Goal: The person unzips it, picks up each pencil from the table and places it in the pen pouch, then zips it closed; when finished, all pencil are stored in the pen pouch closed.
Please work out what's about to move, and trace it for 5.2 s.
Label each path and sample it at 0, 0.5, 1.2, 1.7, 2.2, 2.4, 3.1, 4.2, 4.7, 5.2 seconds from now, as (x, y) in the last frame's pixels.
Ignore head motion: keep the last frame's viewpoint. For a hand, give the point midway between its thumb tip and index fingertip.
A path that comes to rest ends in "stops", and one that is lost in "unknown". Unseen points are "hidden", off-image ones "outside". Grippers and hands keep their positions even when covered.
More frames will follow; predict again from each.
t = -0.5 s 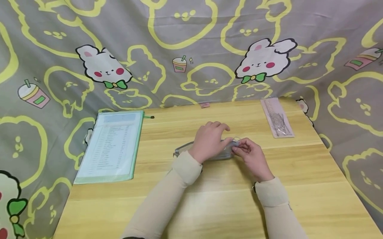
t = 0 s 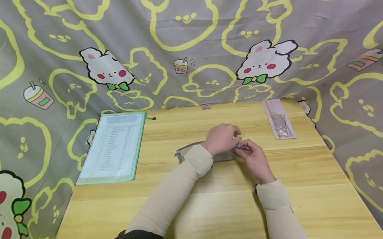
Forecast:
gray mesh pen pouch: (213, 155) (213, 155) (210, 156) (206, 157) (208, 158) (209, 158) (211, 154) (211, 150) (211, 146) (211, 144)
left hand: (241, 136) (242, 139) (233, 145) (222, 148) (227, 149) (227, 149) (203, 150) (176, 142) (190, 152) (190, 152)
right hand: (237, 150) (237, 150) (236, 150) (232, 152) (231, 151) (231, 151) (237, 151) (240, 141) (235, 134) (232, 152)

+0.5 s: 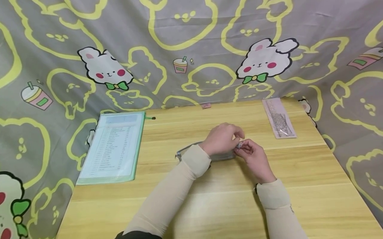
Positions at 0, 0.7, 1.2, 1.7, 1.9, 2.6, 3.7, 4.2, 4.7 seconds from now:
gray mesh pen pouch: (213, 155) (210, 156) (206, 157) (208, 158) (208, 158) (211, 154) (211, 150) (210, 145) (211, 144)
left hand: (242, 139) (233, 145) (222, 148) (227, 149) (227, 149) (203, 150) (176, 142) (190, 152) (189, 152)
right hand: (237, 150) (236, 149) (232, 152) (231, 151) (231, 151) (237, 151) (240, 141) (235, 133) (232, 152)

